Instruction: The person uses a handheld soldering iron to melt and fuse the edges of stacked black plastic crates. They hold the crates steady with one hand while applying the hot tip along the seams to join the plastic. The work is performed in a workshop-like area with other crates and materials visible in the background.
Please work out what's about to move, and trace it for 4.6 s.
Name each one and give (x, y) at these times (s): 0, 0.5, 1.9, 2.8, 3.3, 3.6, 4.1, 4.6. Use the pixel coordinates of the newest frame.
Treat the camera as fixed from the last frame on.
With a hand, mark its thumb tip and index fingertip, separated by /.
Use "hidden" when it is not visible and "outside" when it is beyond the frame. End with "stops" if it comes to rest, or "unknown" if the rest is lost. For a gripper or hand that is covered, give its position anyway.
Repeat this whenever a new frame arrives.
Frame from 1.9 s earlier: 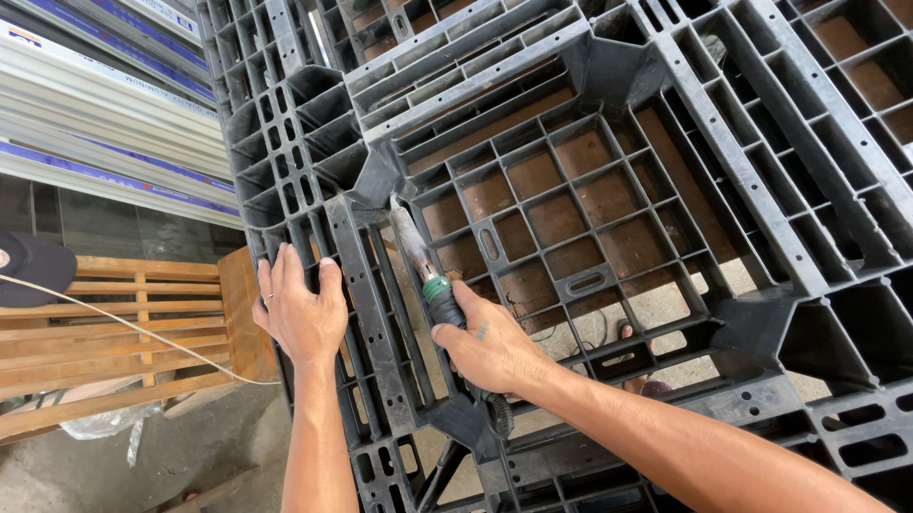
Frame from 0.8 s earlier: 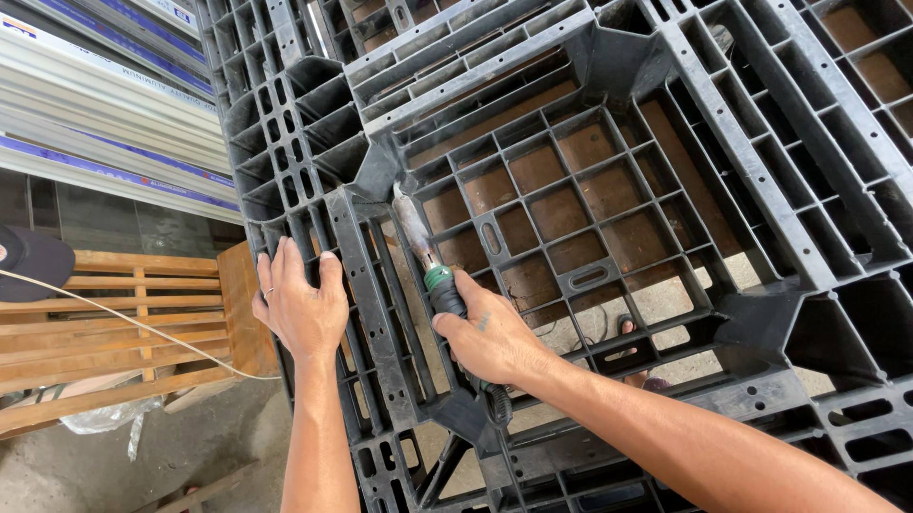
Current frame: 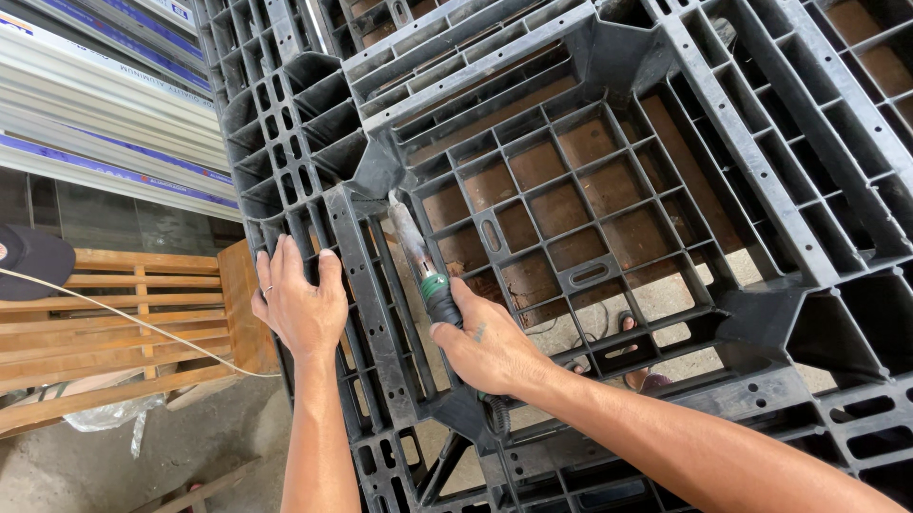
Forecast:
soldering iron with green and black handle and black cord: (431, 281) (437, 260) (500, 214) (505, 210) (504, 209) (505, 205) (516, 179) (515, 182)
right hand: (439, 329)/(444, 307) (442, 306)/(441, 291) (535, 246)/(525, 216) (533, 240)/(525, 197) (530, 239)/(525, 198) (525, 232)/(518, 191) (549, 207)/(530, 164) (547, 210)/(530, 173)

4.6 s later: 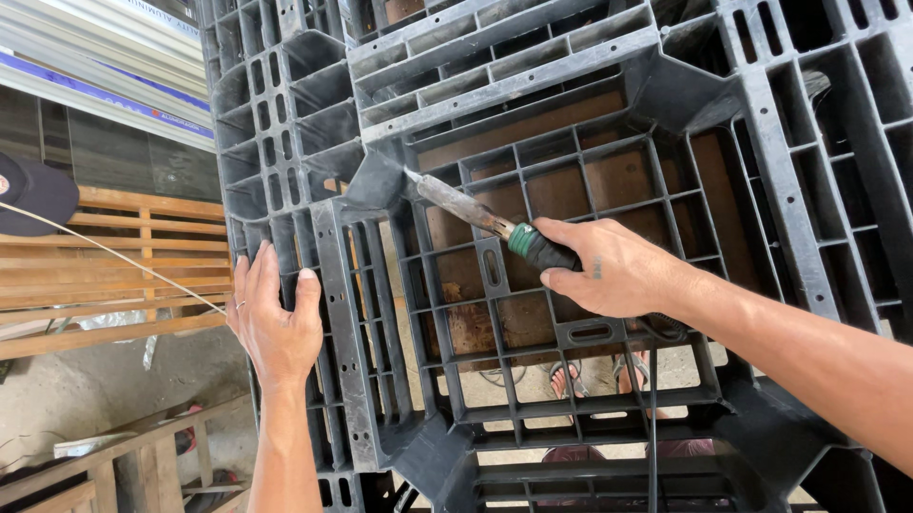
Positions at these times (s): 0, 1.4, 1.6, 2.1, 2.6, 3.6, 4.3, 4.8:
soldering iron with green and black handle and black cord: (516, 235) (446, 295) (437, 306) (429, 313) (419, 312) (408, 324) stops
right hand: (544, 279)/(536, 223) (454, 350)/(462, 323) (441, 365)/(452, 337) (429, 373)/(449, 325) (410, 369)/(442, 310) (401, 389)/(423, 337) (402, 378)/(425, 332) (405, 384)/(424, 341)

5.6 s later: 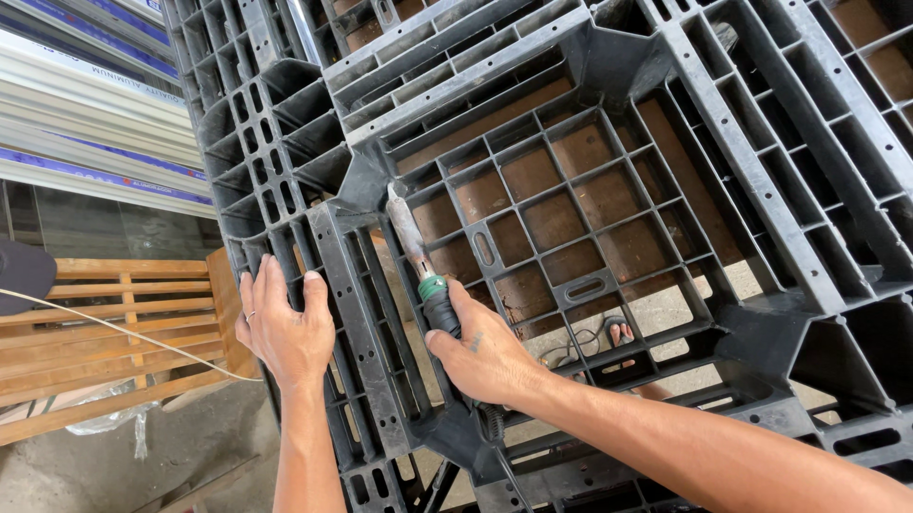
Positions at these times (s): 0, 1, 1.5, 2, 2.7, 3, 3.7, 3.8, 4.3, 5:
soldering iron with green and black handle and black cord: (429, 282) (472, 250) (469, 242) (828, 303) outside (857, 416) outside outside outside (619, 133)
left hand: (314, 276)/(273, 258) (314, 277)/(274, 258) (316, 268)/(274, 248) (291, 271)/(261, 249) outside/(554, 472) outside/(891, 442) outside outside outside outside/(588, 490)
right hand: (436, 340)/(440, 300) (497, 301)/(480, 256) (493, 293)/(479, 263) (841, 439)/(819, 306) outside (871, 502)/(828, 411) outside outside outside (657, 156)/(667, 95)

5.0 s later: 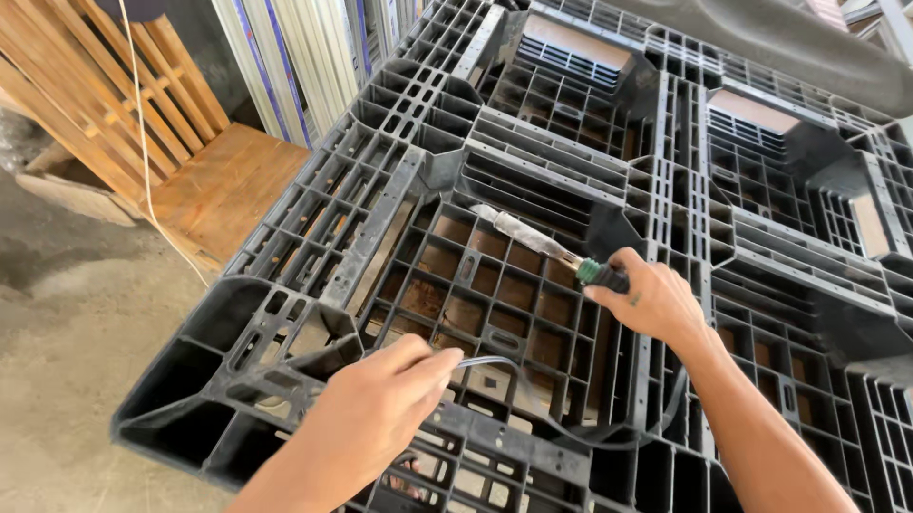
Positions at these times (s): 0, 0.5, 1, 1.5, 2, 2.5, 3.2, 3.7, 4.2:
soldering iron with green and black handle and black cord: (581, 266) (554, 214) (539, 217) (542, 219) (549, 216) (545, 219) (550, 228) (548, 220) (551, 220)
left hand: (442, 389)/(452, 360) (501, 365)/(504, 343) (502, 380)/(503, 353) (499, 383)/(498, 353) (497, 382)/(495, 357) (497, 377)/(497, 356) (490, 386)/(490, 368) (491, 385)/(491, 358) (486, 387)/(490, 355)
right hand: (589, 291)/(613, 270) (562, 228)/(574, 198) (547, 231)/(556, 204) (549, 234)/(560, 206) (556, 231)/(566, 203) (553, 236)/(563, 208) (559, 244)/(573, 220) (555, 236)/(568, 209) (558, 237)/(572, 209)

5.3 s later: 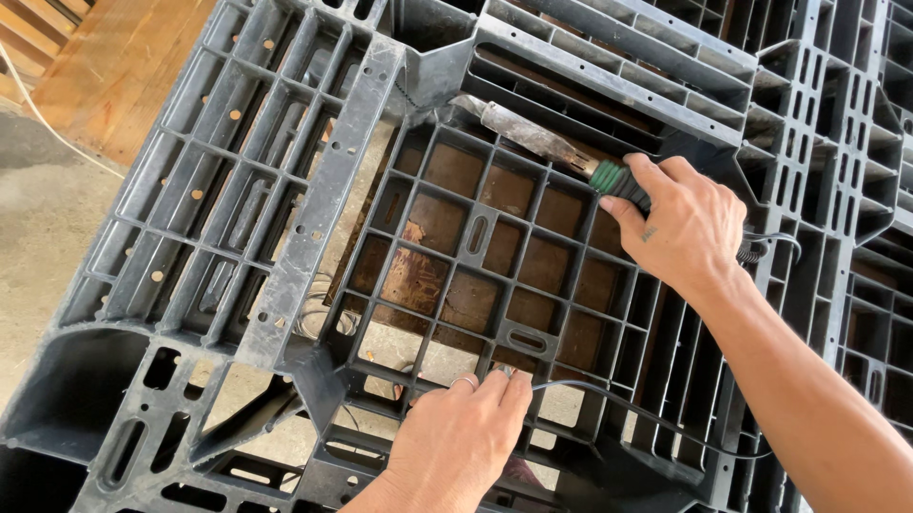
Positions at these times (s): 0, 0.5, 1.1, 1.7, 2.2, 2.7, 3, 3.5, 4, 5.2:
soldering iron with green and black handle and black cord: (599, 174) (609, 155) (588, 194) (557, 201) (558, 191) (555, 190) (565, 188) (541, 208) (544, 245) (545, 201)
left hand: (493, 434)/(511, 377) (490, 429)/(509, 375) (493, 431)/(499, 386) (480, 438)/(490, 402) (475, 433)/(490, 393) (479, 431)/(491, 397) (482, 428)/(488, 397) (528, 399)/(538, 381) (470, 391)/(472, 383) (469, 407)/(472, 384)
right hand: (604, 203)/(634, 160) (618, 184)/(644, 139) (597, 224)/(627, 190) (562, 234)/(590, 194) (566, 222)/(592, 175) (561, 221)/(590, 169) (571, 220)/(602, 170) (546, 249)/(577, 230) (558, 283)/(579, 269) (557, 227)/(578, 194)

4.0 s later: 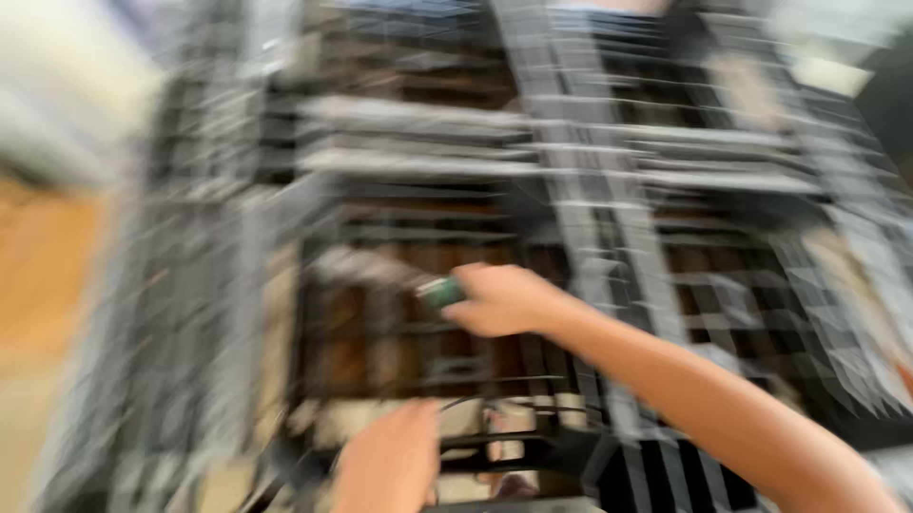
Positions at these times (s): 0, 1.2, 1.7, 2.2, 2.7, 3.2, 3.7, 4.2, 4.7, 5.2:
soldering iron with green and black handle and black cord: (434, 291) (422, 258) (415, 253) (415, 252) (419, 246) (414, 242) (417, 234) (424, 232) (415, 240) (416, 240)
right hand: (455, 314)/(470, 297) (436, 273)/(444, 243) (435, 269)/(443, 249) (434, 267)/(446, 249) (434, 259)/(436, 226) (431, 256)/(433, 222) (433, 249)/(438, 214) (437, 247)/(442, 213) (429, 255)/(433, 219) (433, 256)/(435, 220)

